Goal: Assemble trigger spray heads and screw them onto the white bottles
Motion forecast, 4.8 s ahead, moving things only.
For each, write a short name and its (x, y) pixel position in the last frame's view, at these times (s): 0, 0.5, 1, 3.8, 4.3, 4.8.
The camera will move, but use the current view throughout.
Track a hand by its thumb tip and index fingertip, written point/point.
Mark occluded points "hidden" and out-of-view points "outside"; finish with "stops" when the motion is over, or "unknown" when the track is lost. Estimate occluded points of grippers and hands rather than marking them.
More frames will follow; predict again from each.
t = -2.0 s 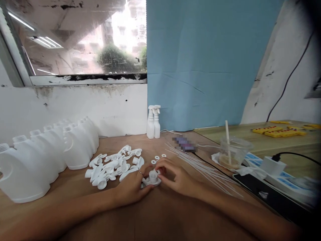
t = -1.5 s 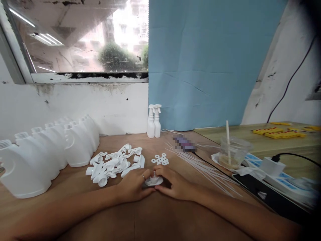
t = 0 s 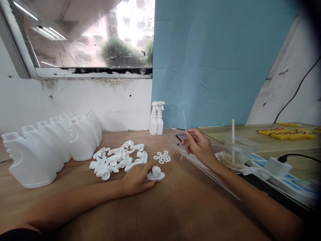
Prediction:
white trigger spray head: (156, 175) (156, 175) (156, 174) (157, 175) (185, 138) (203, 130)
thin translucent dip tube: (185, 133) (176, 133) (167, 137) (163, 148) (169, 129) (170, 134)
white plastic bottle: (81, 141) (81, 141) (81, 141) (78, 134) (102, 133) (119, 141)
left hand: (155, 181)/(155, 168) (155, 181)/(158, 168) (156, 182)/(158, 167) (78, 131)/(76, 120) (113, 132)/(116, 118) (132, 148)/(137, 135)
right hand: (185, 135)/(183, 136) (163, 156)/(162, 159) (157, 163)/(158, 166) (158, 182)/(154, 170) (178, 143)/(180, 136) (200, 131)/(199, 131)

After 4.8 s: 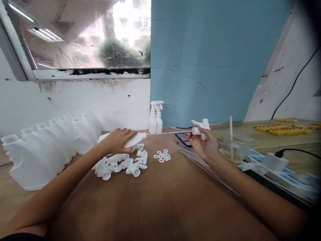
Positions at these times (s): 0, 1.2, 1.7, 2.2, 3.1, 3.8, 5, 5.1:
white trigger spray head: (202, 128) (202, 128) (204, 129) (176, 145) (174, 149) (175, 149) (177, 150) (179, 147)
white plastic bottle: (119, 141) (119, 139) (119, 138) (131, 148) (133, 153) (133, 153) (135, 150) (137, 148)
left hand: (133, 147)/(137, 134) (133, 145)/(138, 132) (133, 144)/(137, 131) (145, 158)/(151, 142) (151, 167)/(156, 150) (151, 169)/(157, 152) (150, 169)/(158, 147) (147, 166)/(155, 140)
right hand: (199, 129)/(198, 129) (200, 129)/(199, 129) (200, 129)/(201, 131) (171, 149)/(169, 143) (168, 153)/(170, 146) (167, 153)/(169, 146) (169, 152)/(170, 148) (171, 151)/(171, 146)

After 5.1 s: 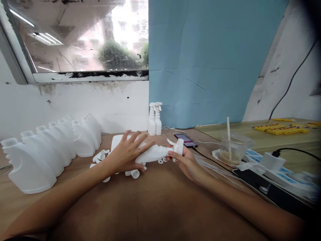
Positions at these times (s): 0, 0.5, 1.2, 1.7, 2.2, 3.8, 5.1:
white trigger spray head: (177, 148) (180, 148) (185, 149) (186, 153) (192, 146) (146, 109) (146, 108)
white plastic bottle: (136, 149) (140, 153) (145, 162) (149, 166) (154, 187) (146, 126) (147, 126)
left hand: (147, 167)/(154, 141) (147, 167)/(149, 146) (150, 178)/(156, 150) (150, 182)/(157, 153) (152, 171)/(163, 165) (147, 128)/(145, 127) (148, 138)/(147, 134)
right hand: (169, 151)/(170, 147) (172, 149)/(175, 150) (180, 154)/(171, 141) (180, 155)/(172, 148) (187, 146)/(173, 141) (169, 162)/(164, 153) (170, 162)/(167, 161)

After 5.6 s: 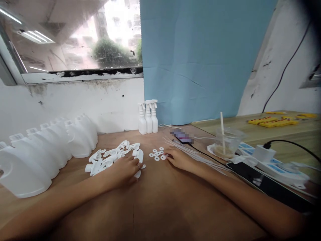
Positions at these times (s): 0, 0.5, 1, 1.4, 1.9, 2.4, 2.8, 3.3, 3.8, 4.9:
white trigger spray head: (136, 171) (156, 184) (153, 170) (153, 173) (151, 173) (152, 174) stops
left hand: (138, 179)/(143, 168) (157, 198)/(164, 181) (153, 173)/(154, 167) (154, 177)/(156, 167) (154, 177)/(150, 167) (154, 179)/(150, 172) (152, 180)/(148, 175) (152, 179)/(149, 174) (151, 178)/(151, 171) (153, 180)/(153, 170)
right hand: (167, 156)/(164, 157) (167, 156)/(164, 158) (159, 161)/(154, 162) (157, 168)/(148, 167) (156, 173)/(148, 169) (156, 174)/(151, 171) (154, 183)/(151, 172) (155, 180)/(152, 175) (175, 152)/(179, 154) (169, 141)/(164, 136)

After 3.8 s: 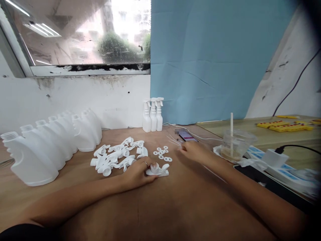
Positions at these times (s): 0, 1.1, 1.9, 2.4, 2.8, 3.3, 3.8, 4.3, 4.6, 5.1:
white trigger spray head: (158, 170) (159, 171) (159, 173) (159, 173) (157, 172) (158, 173) (168, 146) (176, 138) (176, 137) (184, 135)
thin translucent dip tube: hidden (175, 138) (169, 133) (160, 137) (152, 139) (155, 138) (151, 132) (156, 127) (152, 123) (153, 122)
white plastic bottle: (84, 135) (84, 135) (84, 135) (84, 135) (84, 135) (84, 135) (84, 135) (84, 135) (79, 125) (96, 122)
left hand: (155, 176)/(155, 169) (158, 177)/(158, 167) (159, 180)/(163, 169) (158, 180)/(161, 170) (159, 179)/(160, 170) (159, 178)/(157, 169) (135, 141)/(132, 136) (91, 124)/(76, 130) (90, 116)/(78, 118) (108, 121)/(109, 103)
right hand: (180, 151)/(184, 154) (176, 140)/(170, 134) (159, 161)/(158, 161) (157, 162)/(159, 166) (156, 163)/(160, 167) (156, 164)/(155, 162) (169, 147)/(167, 145) (177, 137)/(174, 135) (177, 137)/(174, 135) (185, 133)/(184, 134)

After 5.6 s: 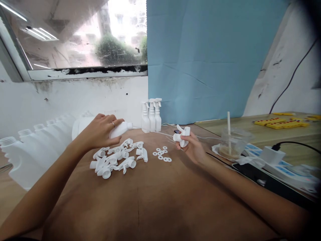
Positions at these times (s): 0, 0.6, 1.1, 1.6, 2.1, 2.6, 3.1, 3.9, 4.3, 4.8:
white trigger spray head: (183, 136) (168, 149) (168, 151) (168, 152) (168, 153) (169, 154) (169, 153) (172, 153) (172, 152) (176, 160)
white plastic bottle: (99, 131) (123, 153) (124, 156) (125, 157) (125, 157) (126, 158) (126, 158) (128, 160) (130, 162) (132, 169)
left hand: (121, 136)/(124, 123) (147, 165)/(149, 149) (149, 167)/(151, 152) (150, 169)/(152, 153) (151, 170)/(152, 153) (152, 171)/(153, 154) (151, 170)/(152, 154) (154, 172)/(156, 155) (155, 173)/(155, 156) (158, 183)/(160, 161)
right hand: (180, 136)/(182, 134) (163, 157)/(165, 145) (161, 157)/(165, 149) (162, 156)/(165, 149) (162, 157)/(164, 150) (162, 158)/(165, 149) (161, 158)/(166, 150) (163, 156)/(170, 152) (168, 168)/(166, 144) (169, 176)/(163, 152)

